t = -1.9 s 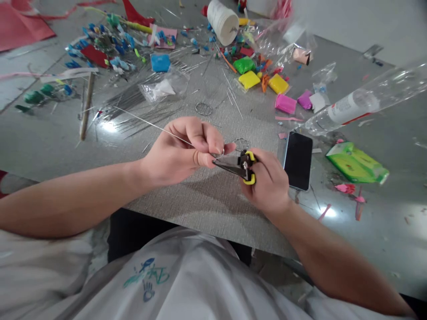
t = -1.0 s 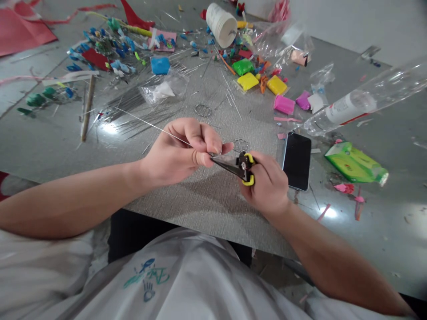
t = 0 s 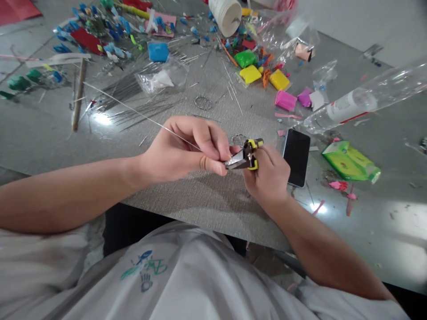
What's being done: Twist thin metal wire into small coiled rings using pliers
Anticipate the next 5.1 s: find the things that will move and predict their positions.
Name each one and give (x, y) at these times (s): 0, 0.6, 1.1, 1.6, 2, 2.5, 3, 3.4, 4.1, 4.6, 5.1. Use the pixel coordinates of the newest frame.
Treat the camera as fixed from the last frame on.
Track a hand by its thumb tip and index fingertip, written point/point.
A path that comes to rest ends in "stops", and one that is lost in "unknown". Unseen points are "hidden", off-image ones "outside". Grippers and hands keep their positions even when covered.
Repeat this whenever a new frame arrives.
yellow and black needle-nose pliers: (249, 156) (245, 160) (244, 158) (244, 159) (243, 161) (242, 160) (241, 165) (241, 174) (242, 164) (243, 165) (243, 174)
long thin metal wire: (160, 126) (153, 124) (148, 135) (152, 136) (154, 133) (154, 132) (163, 120) (162, 120) (145, 131) (150, 123) (156, 126)
left hand: (298, 91)/(244, 127) (238, 173)/(218, 162) (236, 167)/(213, 151) (236, 163)/(209, 150) (228, 158)/(206, 148) (225, 160)/(195, 152) (262, 100)/(228, 124) (232, 179)/(194, 160) (241, 172)/(199, 162) (239, 177)/(202, 163) (236, 217)/(195, 181)
right hand: (244, 161)/(244, 162) (241, 159)/(244, 171) (240, 159)/(244, 168) (236, 162)/(238, 147) (235, 162)/(235, 151) (235, 161)/(235, 152) (234, 167)/(234, 159) (233, 174)/(232, 169) (233, 165)/(235, 155) (233, 168)/(232, 159) (234, 175)/(232, 168)

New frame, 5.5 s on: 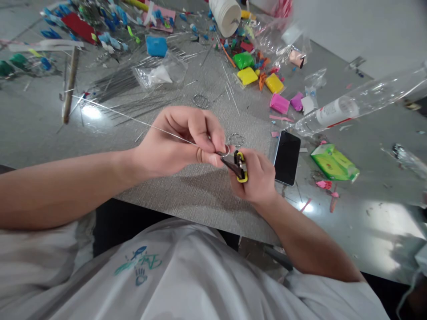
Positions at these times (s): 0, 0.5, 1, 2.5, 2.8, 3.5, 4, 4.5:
long thin metal wire: (148, 125) (160, 120) (144, 109) (156, 110) (162, 110) (153, 112) (159, 116) (169, 101)
left hand: (242, 167)/(204, 160) (230, 194)/(192, 164) (221, 174)/(200, 150) (235, 173)/(214, 163) (242, 174)/(206, 171) (244, 170)/(217, 162) (234, 169)/(213, 159) (229, 170)/(206, 154)

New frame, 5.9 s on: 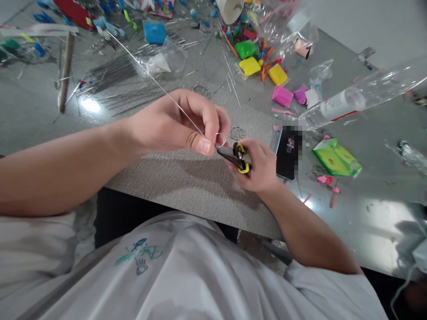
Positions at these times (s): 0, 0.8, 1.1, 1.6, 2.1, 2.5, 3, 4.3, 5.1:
yellow and black needle-nose pliers: (240, 157) (241, 161) (245, 156) (242, 140) (232, 144) stops
long thin metal wire: (165, 91) (190, 88) (187, 98) (217, 104) (231, 143) (231, 146) (236, 124) (257, 142) (256, 106)
left hand: (226, 163)/(199, 146) (222, 166)/(217, 138) (216, 148)/(212, 127) (231, 114)/(217, 111) (242, 151)/(226, 145) (237, 156)/(225, 149) (227, 163)/(221, 161) (227, 167)/(219, 169) (237, 153)/(227, 149)
right hand: (226, 164)/(234, 152) (226, 166)/(231, 157) (228, 162)/(236, 159) (228, 152)/(247, 139) (231, 151)/(230, 148) (227, 155)/(225, 153) (217, 165)/(222, 167) (218, 168)/(225, 172) (226, 147)/(226, 155)

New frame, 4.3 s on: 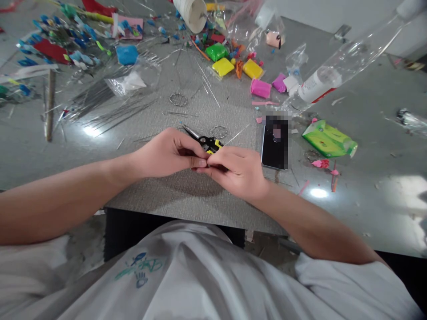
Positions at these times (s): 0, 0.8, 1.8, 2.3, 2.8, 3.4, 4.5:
long thin metal wire: (234, 138) (223, 103) (202, 97) (201, 116) (155, 186) (126, 169) (228, 100)
left hand: (210, 167)/(202, 171) (216, 152)/(207, 149) (218, 154)/(205, 150) (209, 157)/(212, 156) (203, 159)/(206, 161) (201, 158)/(204, 162) (205, 162)/(203, 162)
right hand: (197, 170)/(207, 172) (201, 148)/(208, 156) (209, 146)/(213, 154) (217, 153)/(218, 163) (210, 161)/(212, 167) (213, 160)/(215, 172) (210, 165)/(218, 168)

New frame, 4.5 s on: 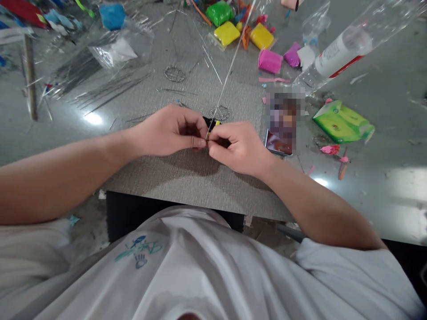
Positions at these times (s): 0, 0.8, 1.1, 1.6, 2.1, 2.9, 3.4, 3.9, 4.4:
long thin metal wire: (230, 69) (207, 143) (196, 70) (191, 67) (188, 66) (197, 80) (183, 93) (184, 117) (183, 114)
right hand: (209, 148)/(217, 151) (211, 147)/(214, 155) (210, 150)/(216, 155) (211, 149)/(215, 156) (211, 150)/(219, 157) (208, 146)/(217, 150) (204, 139)/(214, 148) (204, 139)/(213, 145) (199, 138)/(213, 144)

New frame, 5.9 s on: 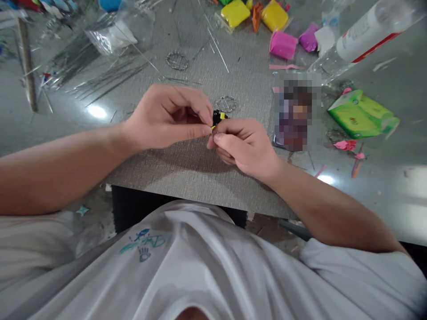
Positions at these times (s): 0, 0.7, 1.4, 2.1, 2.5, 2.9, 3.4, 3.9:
long thin metal wire: (197, 117) (194, 119) (202, 115) (206, 121) (206, 41) (243, 96) (245, 98) (250, 103)
right hand: (208, 135)/(211, 149) (213, 139)/(221, 150) (213, 138)/(219, 150) (263, 120)/(282, 108) (291, 130)/(306, 100) (204, 143)/(217, 136) (196, 138)/(211, 142) (207, 137)/(211, 141)

